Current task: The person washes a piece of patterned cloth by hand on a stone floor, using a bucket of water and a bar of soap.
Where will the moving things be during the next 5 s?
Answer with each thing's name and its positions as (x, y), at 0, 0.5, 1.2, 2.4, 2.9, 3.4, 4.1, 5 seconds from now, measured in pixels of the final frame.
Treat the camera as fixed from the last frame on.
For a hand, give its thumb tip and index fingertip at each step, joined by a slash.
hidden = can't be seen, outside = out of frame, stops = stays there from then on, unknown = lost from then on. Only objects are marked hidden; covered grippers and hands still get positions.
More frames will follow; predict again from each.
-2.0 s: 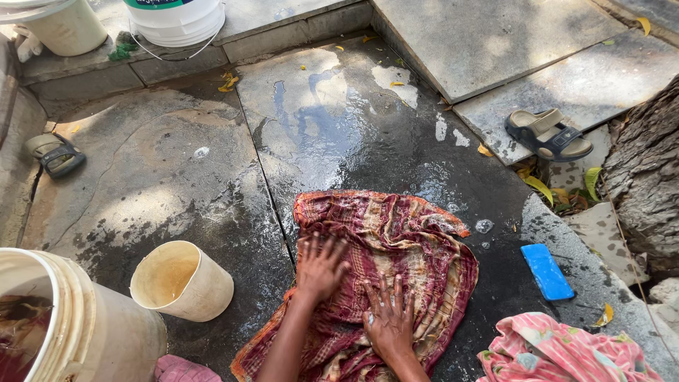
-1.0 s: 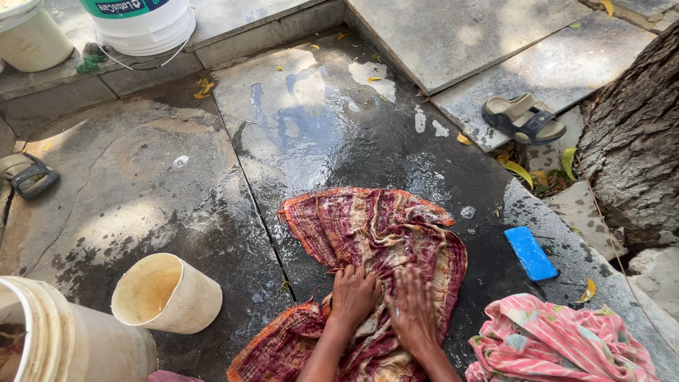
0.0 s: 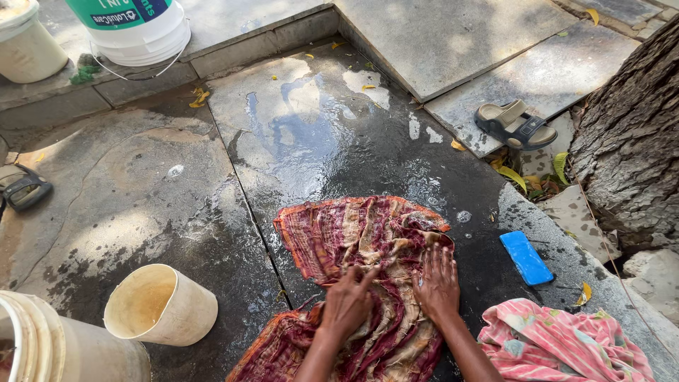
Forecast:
maroon patterned cloth with orange border: (361, 282) (368, 274) (337, 255) (337, 256) (335, 258) (342, 260) (345, 266) (338, 259)
blue soap bar: (526, 258) (526, 258) (526, 258) (528, 258) (525, 247) (523, 260) (512, 265) (512, 265)
left hand: (362, 288)/(375, 267) (399, 256)/(415, 248) (313, 266)/(300, 247) (370, 313)/(361, 305) (418, 301)/(423, 292) (429, 330)/(433, 314) (431, 377)/(431, 352) (376, 314)/(395, 281)
right hand: (414, 271)/(431, 247) (412, 280)/(430, 261) (320, 318)/(329, 286) (487, 256)/(499, 231) (504, 240)/(515, 225) (535, 236)/(532, 235) (370, 314)/(371, 279) (401, 286)/(410, 260)

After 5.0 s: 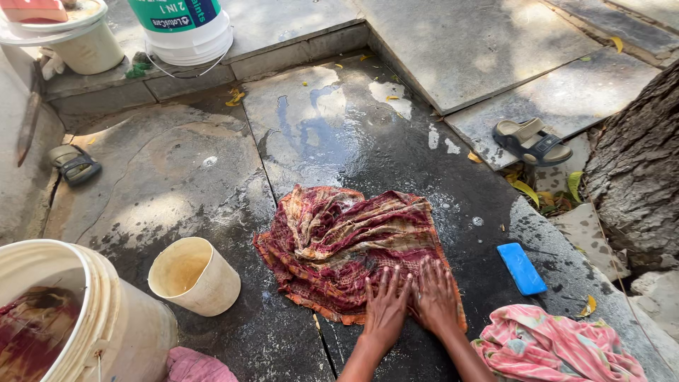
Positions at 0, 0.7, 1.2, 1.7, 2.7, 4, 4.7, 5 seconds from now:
maroon patterned cloth with orange border: (355, 253) (354, 267) (353, 264) (355, 263) (344, 271) (350, 269) (348, 276) (348, 276)
left hand: (388, 306)/(408, 277) (396, 327)/(386, 334) (396, 331)/(391, 331) (390, 266)/(387, 243) (360, 255)/(350, 238) (375, 287)/(369, 265) (385, 316)/(377, 307) (382, 311)/(377, 311)
right hand: (413, 284)/(423, 260) (394, 261)/(408, 237) (380, 254)/(392, 234) (382, 297)/(390, 271) (371, 295)/(380, 268) (380, 263)/(386, 240) (386, 296)/(391, 270) (377, 286)/(383, 263)

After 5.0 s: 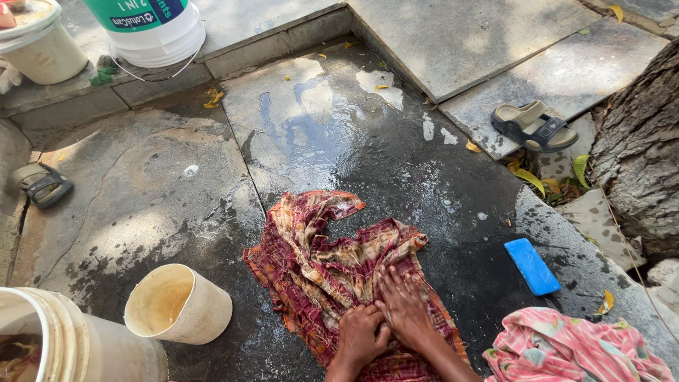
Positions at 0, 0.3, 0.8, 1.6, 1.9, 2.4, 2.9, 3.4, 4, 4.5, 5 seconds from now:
left hand: (384, 323)/(379, 322) (390, 322)/(379, 324) (375, 253)/(360, 232) (365, 272)/(360, 250) (380, 301)/(373, 275) (384, 317)/(371, 293) (383, 314)/(370, 289) (388, 315)/(372, 290) (388, 308)/(371, 279) (387, 309)/(369, 284) (386, 310)/(370, 287)
right hand: (376, 295)/(381, 269) (382, 255)/(398, 233) (384, 273)/(396, 251) (386, 276)/(394, 250) (384, 273)/(393, 247) (381, 257)/(389, 233) (365, 258)/(378, 235) (374, 276)/(381, 252) (367, 270)/(373, 246) (370, 260)/(371, 246) (365, 256)/(372, 240)

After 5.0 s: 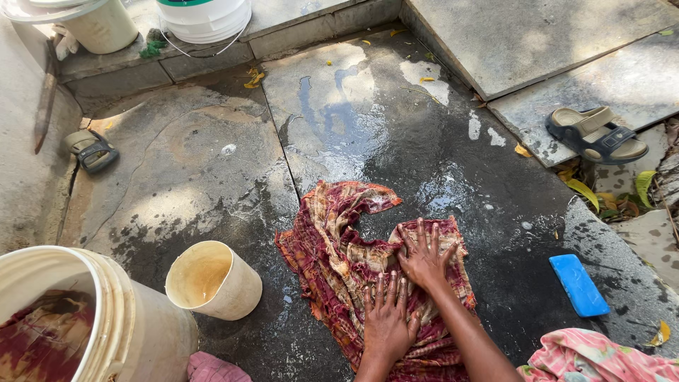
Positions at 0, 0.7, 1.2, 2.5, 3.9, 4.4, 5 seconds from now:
left hand: (416, 311)/(401, 285) (414, 312)/(400, 284) (415, 309)/(397, 281) (419, 308)/(400, 280) (361, 243)/(344, 220) (384, 259)/(379, 232) (404, 302)/(413, 291)
right hand: (396, 253)/(405, 237) (388, 272)/(391, 254) (394, 276)/(400, 253) (398, 253)/(405, 235) (414, 283)/(420, 260) (416, 283)/(423, 259) (432, 267)/(439, 249)

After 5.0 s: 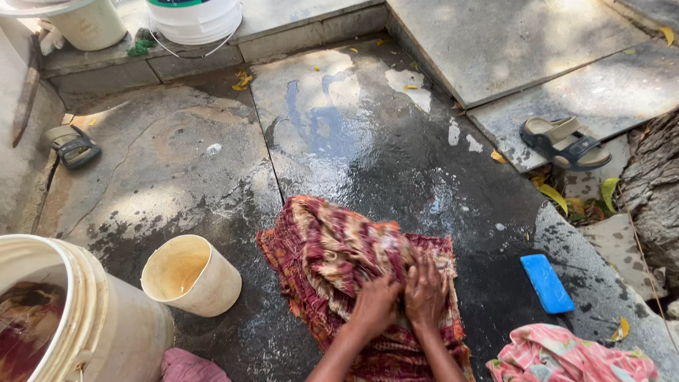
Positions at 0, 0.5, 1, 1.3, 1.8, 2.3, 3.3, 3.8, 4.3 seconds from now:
maroon patterned cloth with orange border: (361, 282) (358, 287) (364, 285) (362, 281) (386, 294) (378, 292) (400, 307) stops
left hand: (384, 299)/(393, 289) (401, 326)/(401, 320) (404, 322)/(408, 319) (340, 259)/(319, 240) (404, 323)/(396, 309) (338, 257)/(319, 240) (376, 298)/(376, 283) (415, 224)/(415, 239) (380, 261)/(375, 257)
right hand: (411, 266)/(420, 248) (393, 261)/(403, 239) (380, 269)/(384, 249) (379, 269)/(384, 249) (380, 272)/(389, 248) (378, 272)/(387, 248) (393, 268)/(392, 255) (415, 225)/(404, 215) (383, 262)/(385, 258)

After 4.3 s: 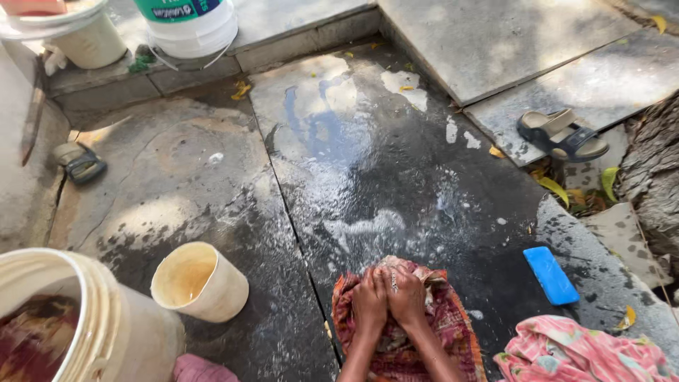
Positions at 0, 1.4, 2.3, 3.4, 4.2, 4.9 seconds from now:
maroon patterned cloth with orange border: (403, 318) (396, 298) (391, 321) (390, 296) (321, 268) (331, 280)
left hand: (378, 270)/(374, 266) (398, 260)/(393, 254) (393, 358)/(380, 317) (384, 309)/(373, 272) (304, 283)/(295, 255) (321, 304)/(309, 269)
right hand: (381, 270)/(383, 266) (413, 260)/(407, 259) (387, 329)/(391, 314) (396, 281)/(397, 269) outside/(357, 360) (342, 303)/(337, 287)

